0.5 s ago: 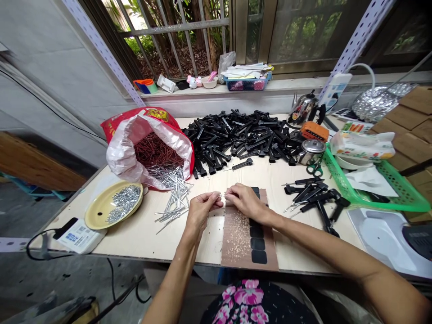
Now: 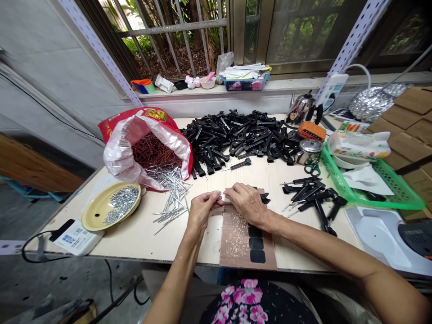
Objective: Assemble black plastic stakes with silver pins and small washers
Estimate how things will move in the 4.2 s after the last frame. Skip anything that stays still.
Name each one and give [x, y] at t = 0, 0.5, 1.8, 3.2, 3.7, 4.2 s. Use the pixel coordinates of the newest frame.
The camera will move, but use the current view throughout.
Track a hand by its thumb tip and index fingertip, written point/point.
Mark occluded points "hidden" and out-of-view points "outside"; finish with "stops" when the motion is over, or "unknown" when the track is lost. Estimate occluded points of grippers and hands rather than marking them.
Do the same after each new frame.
black plastic stake with silver pin: [247, 196] [242, 198] [264, 205] [265, 207] [264, 206] [296, 233]
left hand: [220, 193]/[220, 194] [224, 193]/[224, 194] [238, 198]/[240, 193] [242, 201]/[245, 197] [248, 200]/[249, 201] [261, 210]/[256, 196]
right hand: [228, 195]/[228, 196] [229, 194]/[231, 201] [261, 207]/[260, 210] [260, 206]/[258, 206] [259, 204]/[255, 203] [287, 230]/[285, 234]

